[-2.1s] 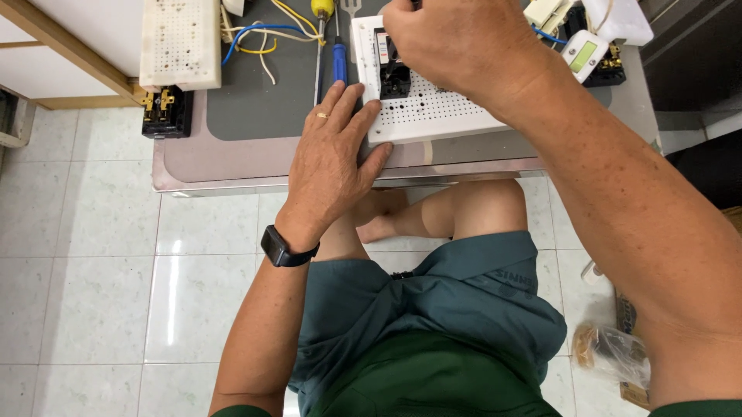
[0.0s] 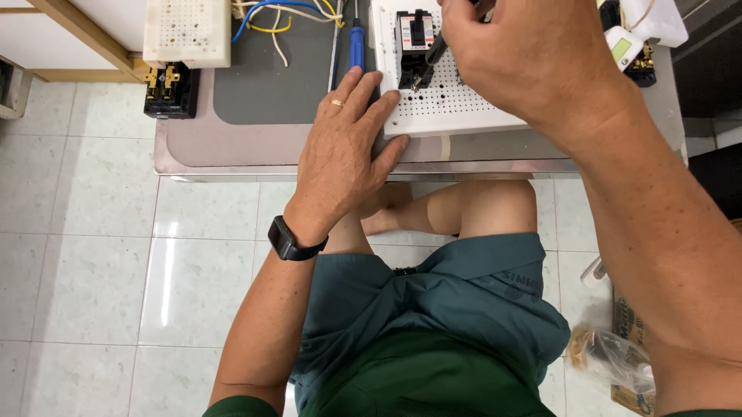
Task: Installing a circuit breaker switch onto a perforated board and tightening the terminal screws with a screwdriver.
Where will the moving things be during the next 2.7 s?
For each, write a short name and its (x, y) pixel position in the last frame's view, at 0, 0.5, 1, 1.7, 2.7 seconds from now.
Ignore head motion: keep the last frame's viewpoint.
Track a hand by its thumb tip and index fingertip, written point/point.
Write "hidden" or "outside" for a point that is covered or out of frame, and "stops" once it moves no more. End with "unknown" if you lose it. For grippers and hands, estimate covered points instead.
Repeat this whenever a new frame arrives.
black precision screwdriver with blue cap: (448, 35) (451, 41) (455, 47) (464, 50) (502, 55)
left hand: (403, 136)/(395, 95) (404, 136)/(396, 95) (404, 136)/(396, 96) (405, 136)/(398, 93) (404, 135)/(412, 94)

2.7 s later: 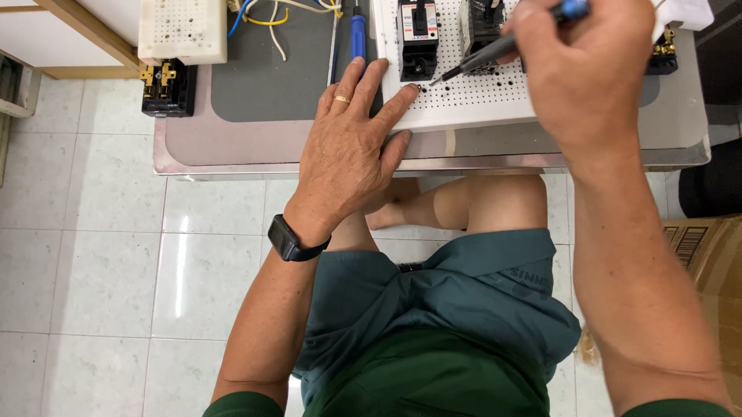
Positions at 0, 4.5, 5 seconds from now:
black precision screwdriver with blue cap: (506, 45) (468, 44) (469, 42)
right hand: (520, 1)/(519, 16) outside/(477, 19) outside/(493, 27)

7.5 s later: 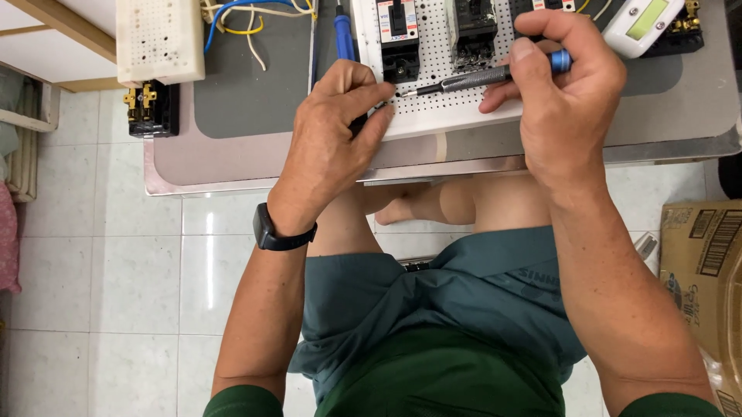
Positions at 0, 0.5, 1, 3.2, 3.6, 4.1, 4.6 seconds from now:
black precision screwdriver with blue cap: (485, 76) (483, 91) (470, 92) (426, 33) (443, 32) (438, 47) (408, 63)
small metal screw: (395, 95) (382, 107) (385, 107) (387, 92) (380, 97) (373, 104) (377, 99)
left hand: (388, 105)/(396, 91) (376, 107)/(388, 103) (380, 105)/(390, 106) (370, 108)/(380, 104) (378, 111)/(379, 88) (389, 104)/(387, 93) (386, 106)/(386, 101)
right hand: (522, 44)/(516, 31) (518, 61)/(512, 46) (502, 59)/(495, 43) (432, 1)/(442, 31) outside (438, 12)/(447, 18) (410, 32)/(384, 7)

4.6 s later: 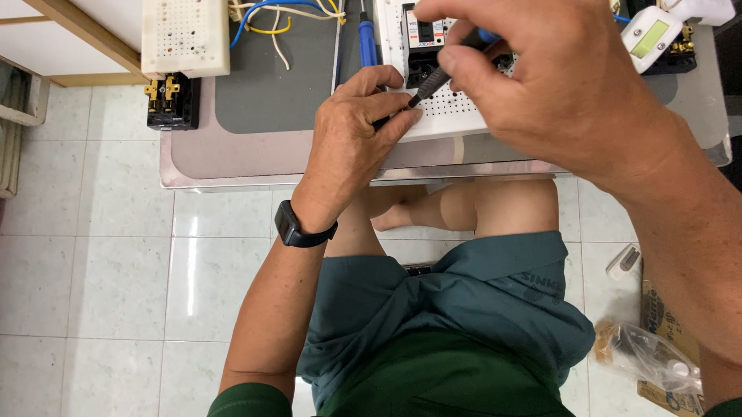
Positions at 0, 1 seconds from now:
black precision screwdriver with blue cap: (449, 67) (451, 47)
right hand: (452, 39)/(431, 14) (455, 19)/(475, 27)

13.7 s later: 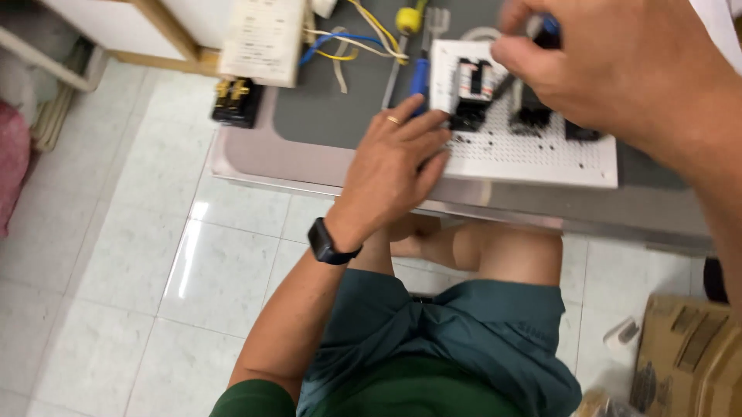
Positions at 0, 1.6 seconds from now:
right hand: (502, 41)/(537, 44) (509, 66)/(484, 33)

